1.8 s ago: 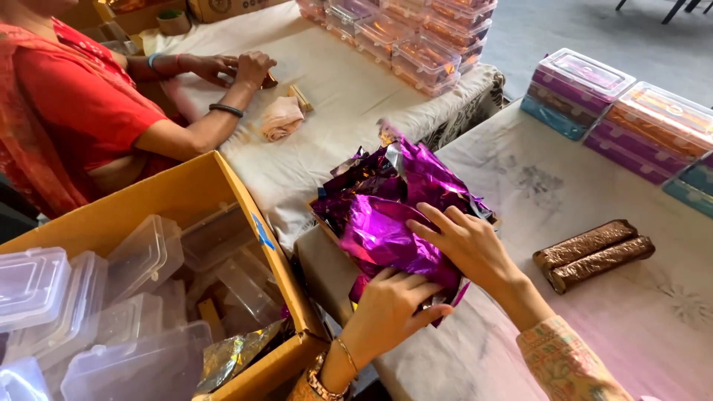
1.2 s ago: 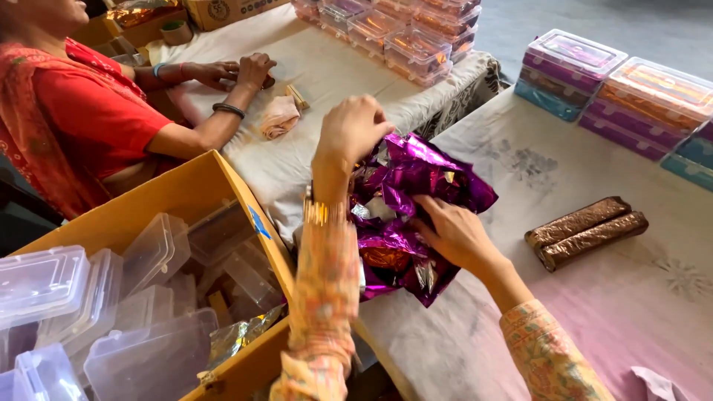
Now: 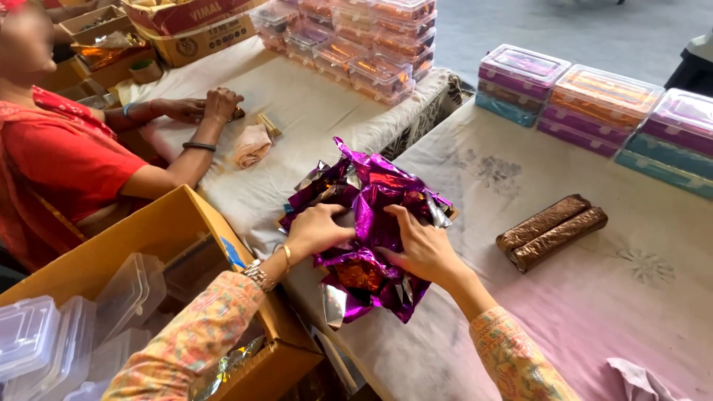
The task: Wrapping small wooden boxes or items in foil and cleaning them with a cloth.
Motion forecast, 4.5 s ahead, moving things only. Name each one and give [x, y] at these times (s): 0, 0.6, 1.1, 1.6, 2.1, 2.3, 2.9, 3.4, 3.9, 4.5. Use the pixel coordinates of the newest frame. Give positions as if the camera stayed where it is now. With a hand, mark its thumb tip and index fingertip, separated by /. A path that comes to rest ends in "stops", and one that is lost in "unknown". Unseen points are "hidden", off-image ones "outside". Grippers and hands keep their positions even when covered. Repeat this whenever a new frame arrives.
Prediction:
crumpled purple foil sheets: [370, 223] [370, 228] [370, 234] [355, 216] stops
smooth grey stone: [345, 219] [368, 208] [366, 223] hidden hidden hidden hidden hidden [360, 223] [360, 223]
slotted wooden block: hidden hidden hidden hidden hidden hidden hidden hidden outside [651, 308]
pale pink cloth: [643, 381] [643, 381] [643, 381] [643, 381] [643, 381] [643, 381] [643, 381] [643, 381] [643, 381] [616, 374]
left hand: [357, 233]/[345, 213] [376, 224]/[357, 202] [360, 240]/[347, 207] [504, 208]/[490, 187] outside outside outside outside [698, 181]/[707, 168] outside
right hand: [380, 252]/[393, 206] [380, 255]/[379, 223] [392, 243]/[394, 213] outside outside outside unknown

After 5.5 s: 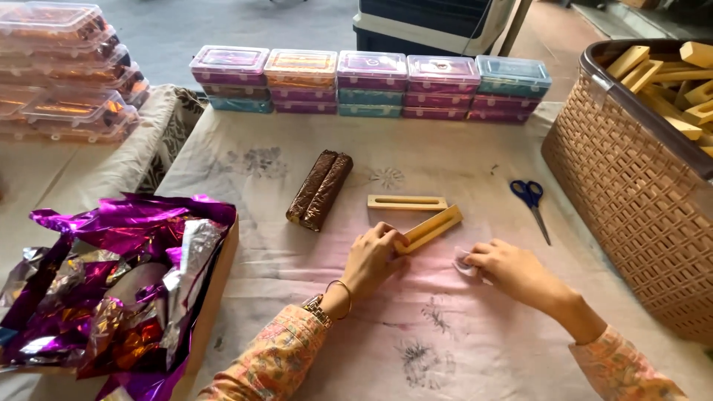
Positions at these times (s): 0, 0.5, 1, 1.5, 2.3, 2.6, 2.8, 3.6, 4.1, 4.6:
slotted wooden block: [428, 229] [420, 245] [427, 239] [427, 241] [433, 235] [430, 234] stops
pale pink cloth: [467, 264] [424, 237] [438, 230] [446, 225] [406, 238] [420, 225] [401, 242] [405, 248] [409, 236] [407, 236]
left hand: [408, 259]/[403, 242] [413, 266]/[393, 225] [415, 268]/[398, 228] [414, 267]/[398, 229] [412, 264]/[397, 228] [413, 263]/[395, 228] stops
right hand: [476, 272]/[460, 258] [435, 251]/[428, 235] [447, 241]/[439, 227] [451, 243]/[445, 231] [421, 264]/[413, 243] [438, 247]/[430, 232] [429, 259]/[411, 242] [425, 261]/[408, 241] [420, 265]/[411, 237] [426, 260]/[412, 236]

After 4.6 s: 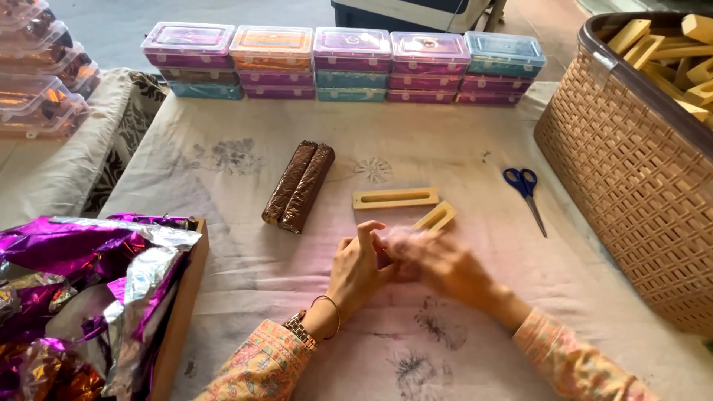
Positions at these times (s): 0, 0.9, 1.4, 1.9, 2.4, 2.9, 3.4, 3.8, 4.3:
pale pink cloth: [396, 238] [438, 209] [411, 229] [413, 232] [441, 199] [435, 209] [432, 213] [437, 210] [428, 216]
left hand: [403, 267]/[378, 227] [405, 266]/[380, 227] [526, 357]/[525, 307] [606, 313]/[585, 277] [398, 260]/[378, 244] [401, 261]/[383, 252] stops
right hand: [416, 264]/[402, 239] [442, 240]/[427, 218] [421, 261]/[408, 239] [427, 263]/[409, 241] [452, 229]/[441, 207] [440, 238]/[424, 215] [433, 244]/[419, 226] [442, 237]/[427, 220] [429, 242]/[414, 225]

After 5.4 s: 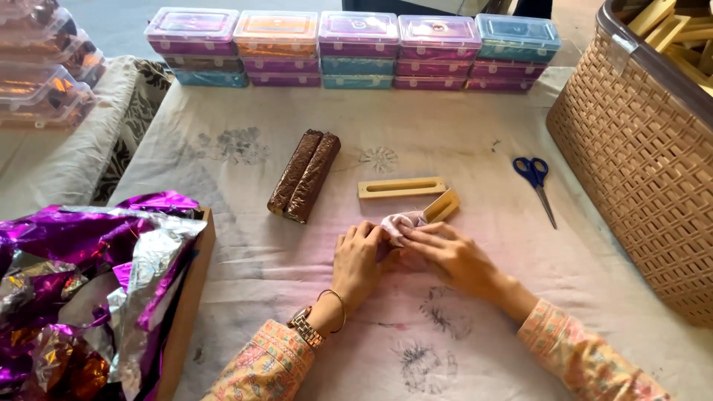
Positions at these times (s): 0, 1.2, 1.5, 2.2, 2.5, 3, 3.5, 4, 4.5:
pale pink cloth: [401, 226] [431, 206] [432, 203] [434, 208] [431, 209] [420, 219] [431, 210] [437, 214] [425, 225]
left hand: [403, 250]/[386, 237] [389, 247]/[388, 234] [399, 253]/[399, 228] [388, 243]/[400, 228] [394, 256]/[396, 230] [403, 259]/[391, 238] stops
right hand: [427, 250]/[407, 228] [445, 229]/[434, 211] [446, 228]/[434, 210] [447, 228]/[434, 210] [445, 229]/[433, 212] [439, 241]/[426, 222] [440, 239]/[429, 219] [442, 233]/[433, 220] [437, 240]/[426, 227]

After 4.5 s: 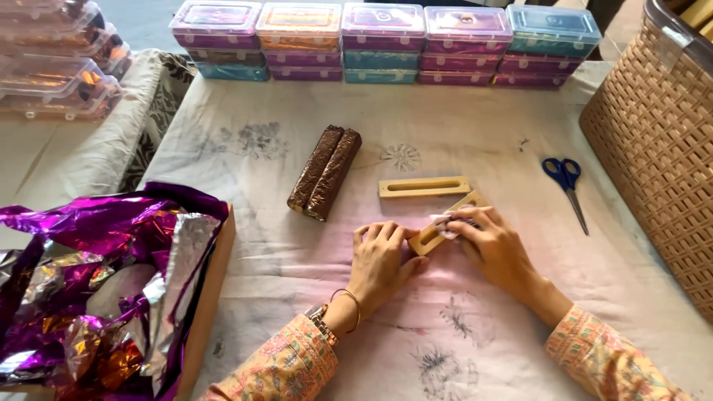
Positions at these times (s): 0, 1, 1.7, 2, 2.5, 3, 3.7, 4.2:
pale pink cloth: [448, 225] [436, 217] [436, 218] [438, 220] [456, 206] [458, 210] [441, 222] [427, 225]
right hand: [459, 241]/[449, 227] [456, 247]/[436, 227] [454, 245]/[437, 225] [452, 248]/[435, 230] [466, 236]/[452, 219] [470, 235]/[456, 218] [462, 240]/[445, 222] [451, 243]/[438, 225]

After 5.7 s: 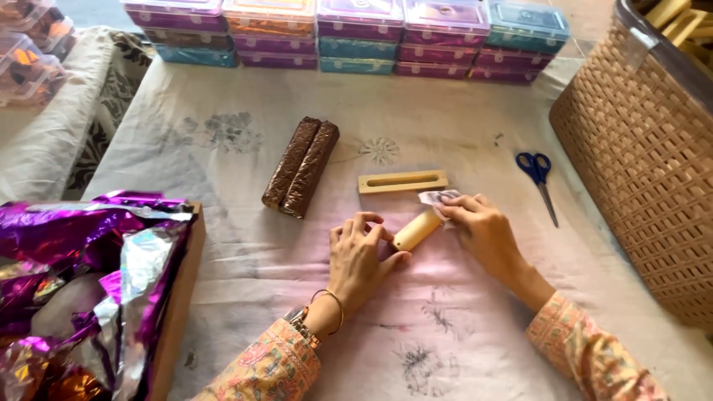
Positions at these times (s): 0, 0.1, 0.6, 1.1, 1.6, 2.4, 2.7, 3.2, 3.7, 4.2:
pale pink cloth: [440, 203] [430, 206] [428, 208] [422, 213] [404, 235] [442, 196] [404, 229] [403, 234] [404, 231] [408, 226]
right hand: [445, 226]/[434, 210] [439, 233]/[427, 216] [441, 231]/[424, 213] [434, 243]/[422, 220] [419, 253]/[403, 235] [455, 216]/[443, 199] [429, 249]/[410, 232] [414, 262]/[402, 235] [419, 255]/[404, 232] [435, 243]/[413, 223]

